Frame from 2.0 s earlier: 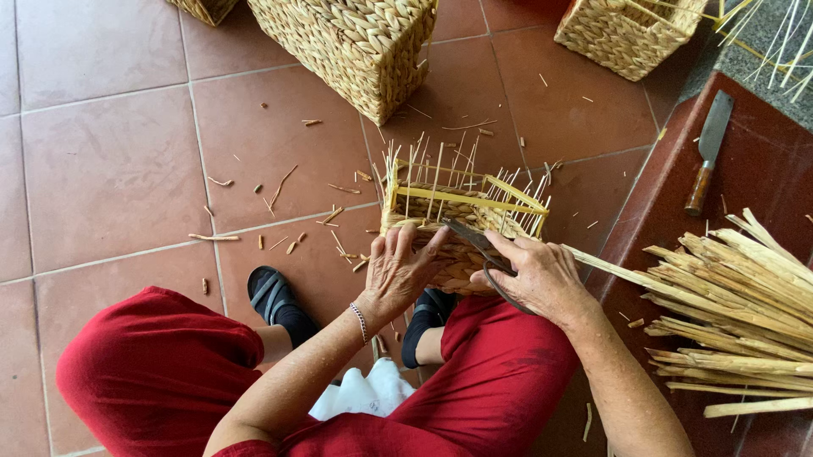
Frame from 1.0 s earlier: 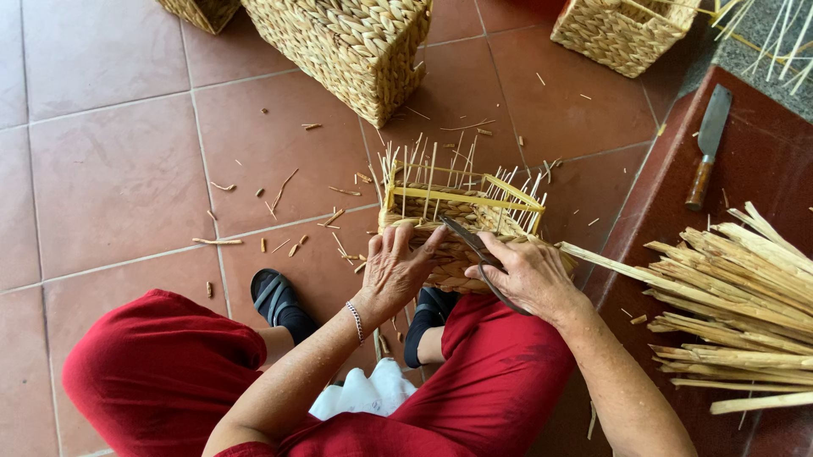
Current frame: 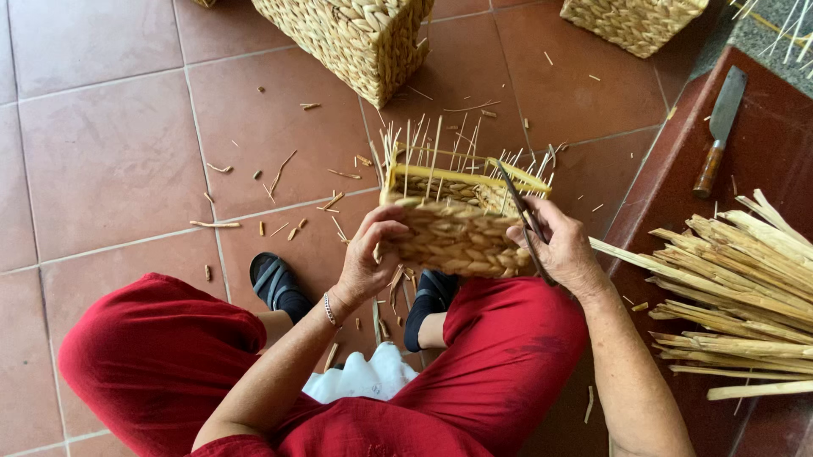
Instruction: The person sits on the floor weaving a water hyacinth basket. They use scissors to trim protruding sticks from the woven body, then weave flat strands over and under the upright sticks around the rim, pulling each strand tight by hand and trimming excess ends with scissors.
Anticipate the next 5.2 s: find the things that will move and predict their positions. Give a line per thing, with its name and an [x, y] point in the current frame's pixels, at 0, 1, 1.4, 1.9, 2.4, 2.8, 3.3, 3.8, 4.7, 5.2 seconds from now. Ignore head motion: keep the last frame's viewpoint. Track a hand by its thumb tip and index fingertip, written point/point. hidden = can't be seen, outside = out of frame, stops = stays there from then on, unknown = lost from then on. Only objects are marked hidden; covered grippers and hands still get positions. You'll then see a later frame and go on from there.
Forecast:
unfinished woven basket with yellow frame: [460, 216] [473, 150] [475, 145] [472, 143] [470, 147] [474, 146] [482, 152] [443, 161] [344, 169] [345, 154]
dark metal scissors: [528, 221] [470, 189] [448, 188] [438, 192] [494, 160] [446, 123] [414, 108] [448, 117] [478, 165] [476, 217]
left hand: [390, 249]/[404, 225] [414, 143]/[413, 142] [417, 149]/[417, 150] [412, 156]/[412, 154] [330, 150]/[327, 126] [391, 177]/[401, 182] [398, 171]/[416, 184] [343, 205]/[353, 218] [273, 193]/[249, 184] [381, 211]/[388, 186]
right hand: [515, 229]/[520, 202] [459, 212]/[468, 164] [434, 209]/[442, 161] [416, 207]/[432, 158] [473, 166]/[498, 136] [422, 145]/[453, 106] [414, 116]/[415, 88] [435, 142]/[444, 106] [455, 179]/[469, 150] [457, 230]/[472, 199]

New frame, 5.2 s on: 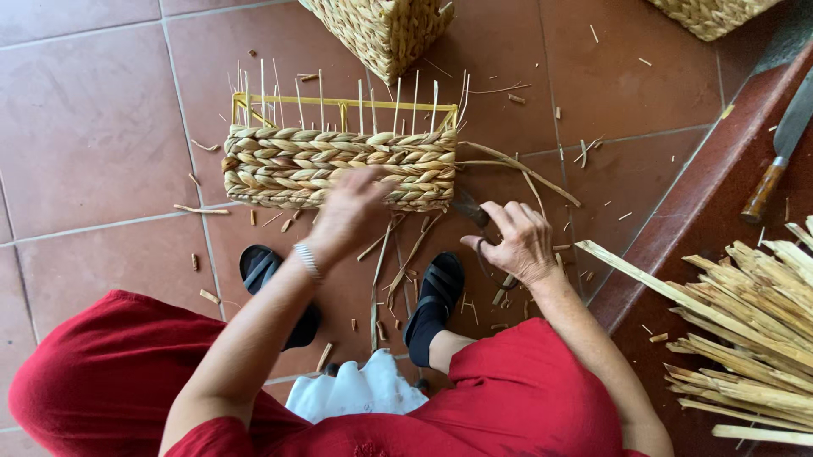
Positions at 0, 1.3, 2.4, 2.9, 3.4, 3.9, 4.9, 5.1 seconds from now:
dark metal scissors: [488, 226] [492, 208] [482, 228] [486, 230] [500, 224] [469, 193] [442, 180] [445, 182]
left hand: [382, 211]/[392, 185] [409, 195]/[408, 190] [440, 220]/[444, 222] [440, 220]/[444, 222] [446, 276]/[446, 254] [398, 166]/[400, 165] [400, 160]/[399, 152] [396, 152]/[392, 150]
right hand: [465, 238]/[485, 206] [470, 227]/[486, 186] [466, 240]/[462, 229] [469, 242]/[465, 229] [488, 250]/[481, 218] [453, 213]/[460, 165] [442, 200]/[435, 156] [432, 204]/[439, 158]

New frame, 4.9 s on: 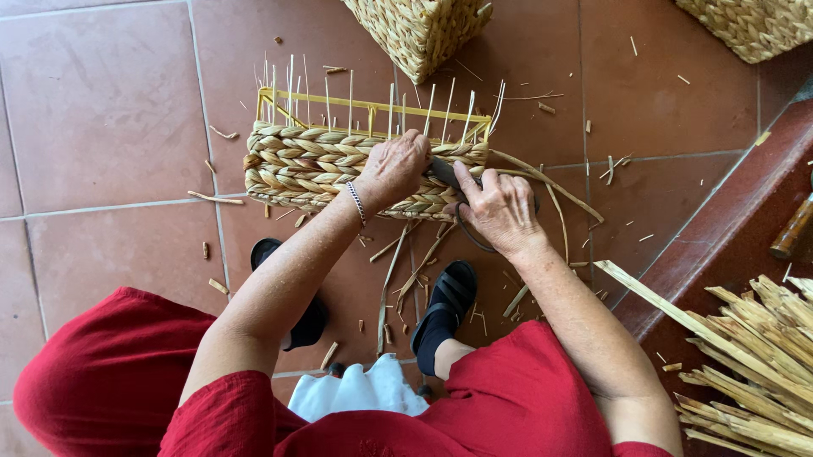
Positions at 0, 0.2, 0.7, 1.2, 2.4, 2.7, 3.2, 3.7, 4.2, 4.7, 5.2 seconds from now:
unfinished woven basket with yellow frame: [368, 160] [368, 160] [368, 160] [368, 160] [393, 163] [406, 171] [485, 189] [429, 210] [411, 231] stops
dark metal scissors: [462, 188] [465, 190] [486, 178] [448, 170] [486, 165] [493, 169] [616, 208] [549, 209] [448, 299] [397, 293] [390, 292]
left hand: [420, 163]/[420, 155] [417, 155]/[413, 153] [412, 167]/[422, 160] [409, 148]/[405, 147] [311, 169]/[311, 146] [429, 238]/[421, 195] [382, 181]/[418, 176] [347, 230]/[352, 203] [353, 244]/[358, 238] [373, 248]/[377, 247] [367, 245]/[375, 243]
right hand: [459, 208]/[458, 163] [449, 212]/[461, 165] [466, 201]/[489, 150] [435, 204]/[440, 149] [463, 176]/[473, 145] [453, 176]/[490, 134] [583, 206]/[622, 184] [526, 213]/[549, 186] [460, 318]/[430, 300] [396, 301]/[383, 300] [384, 295]/[383, 295]

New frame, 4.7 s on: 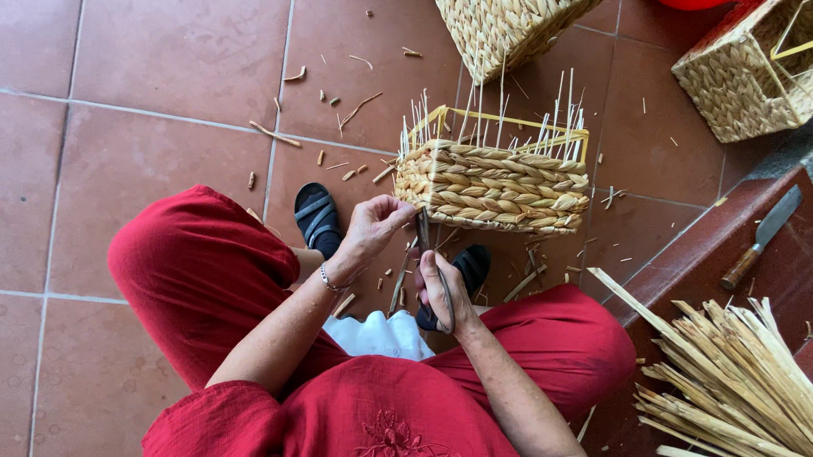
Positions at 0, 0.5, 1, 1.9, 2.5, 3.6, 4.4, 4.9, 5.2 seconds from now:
dark metal scissors: [427, 251] [420, 250] [413, 267] [530, 241] [539, 242] [516, 233] [554, 247] [549, 240] [542, 236]
left hand: [412, 208]/[412, 210] [408, 204]/[411, 206] [376, 203]/[373, 191] [478, 205]/[477, 200] [464, 228]/[480, 216] [466, 205]/[474, 195] [512, 223]/[507, 210] [509, 210]/[504, 205] [510, 214]/[509, 208]
right hand: [430, 255]/[408, 258] [418, 249]/[408, 254] [394, 270]/[391, 247] [508, 259]/[539, 222] [511, 253]/[549, 218] [492, 251]/[526, 210] [524, 264]/[565, 227] [519, 256]/[560, 220] [519, 249]/[556, 217]

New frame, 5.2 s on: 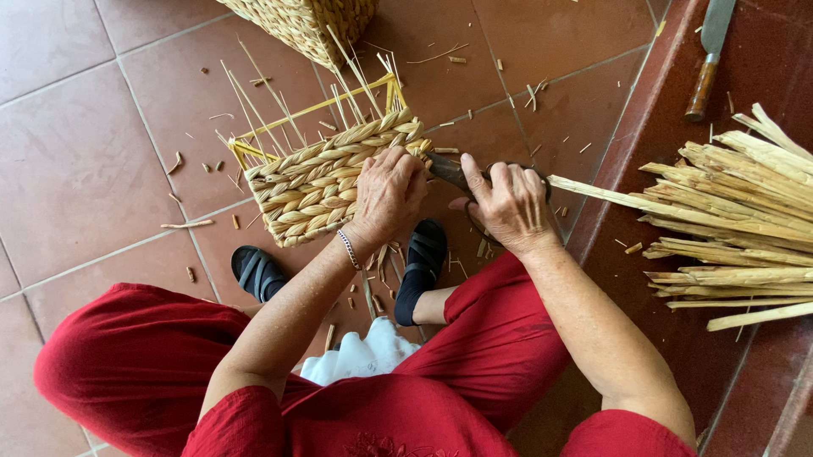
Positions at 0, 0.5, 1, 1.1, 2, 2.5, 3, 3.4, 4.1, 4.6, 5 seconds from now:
unfinished woven basket with yellow frame: [333, 165] [333, 165] [353, 169] [362, 180] [384, 222] [386, 220] [389, 216] [393, 217] [395, 213] stops
dark metal scissors: [467, 180] [506, 169] [481, 149] [484, 164] [462, 214] [462, 212] [439, 215] [427, 215] [432, 222] [434, 223] [439, 230]
left hand: [423, 178]/[417, 174] [408, 241]/[408, 230] [315, 204]/[300, 181] [326, 222]/[301, 194] [357, 277]/[321, 242] [356, 276]/[320, 241] [360, 275]/[323, 241] [365, 275]/[326, 241] [367, 271]/[325, 237] [368, 274]/[327, 239] [364, 268]/[325, 233]
right hand: [456, 203]/[466, 155] [477, 172]/[501, 151] [454, 153]/[473, 131] [460, 172]/[473, 152] [438, 238]/[459, 201] [444, 230]/[475, 210] [425, 252]/[432, 198] [417, 251]/[438, 205] [418, 250]/[443, 217] [416, 246]/[444, 215] [418, 239]/[436, 230]

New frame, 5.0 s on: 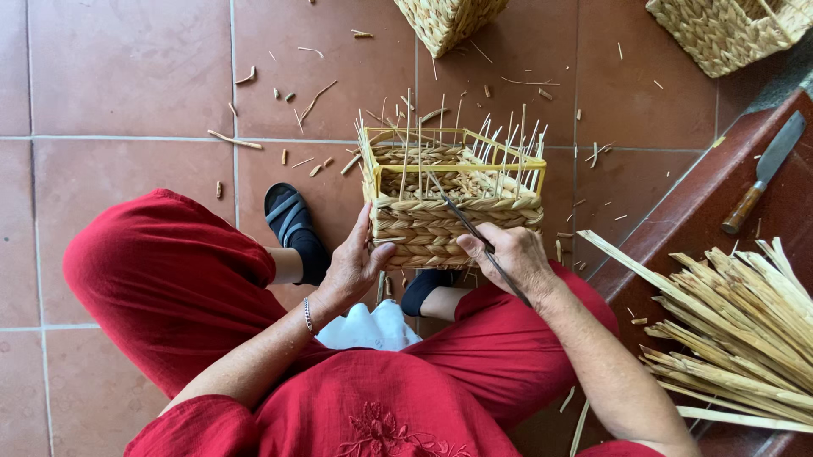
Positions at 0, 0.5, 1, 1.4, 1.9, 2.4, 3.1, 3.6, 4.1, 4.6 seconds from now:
dark metal scissors: [480, 239] [477, 232] [476, 239] [471, 233] [492, 227] [483, 222] [462, 212] [477, 223] [523, 218] [505, 218]
left hand: [390, 247]/[366, 199] [390, 243]/[366, 193] [418, 200]/[436, 190] [418, 206]/[433, 190] [403, 150]/[399, 143] [411, 175]/[425, 126] [451, 161]/[436, 149] [402, 118]/[416, 91] [496, 165]/[477, 159] [483, 148]/[476, 149]
right hand: [460, 239]/[474, 238] [457, 239]/[480, 238] [451, 252]/[480, 235] [450, 251]/[484, 231] [464, 250]/[498, 222] [453, 242]/[482, 197] [436, 237]/[475, 200] [447, 255]/[488, 223] [495, 237]/[540, 223] [483, 230]/[520, 225]

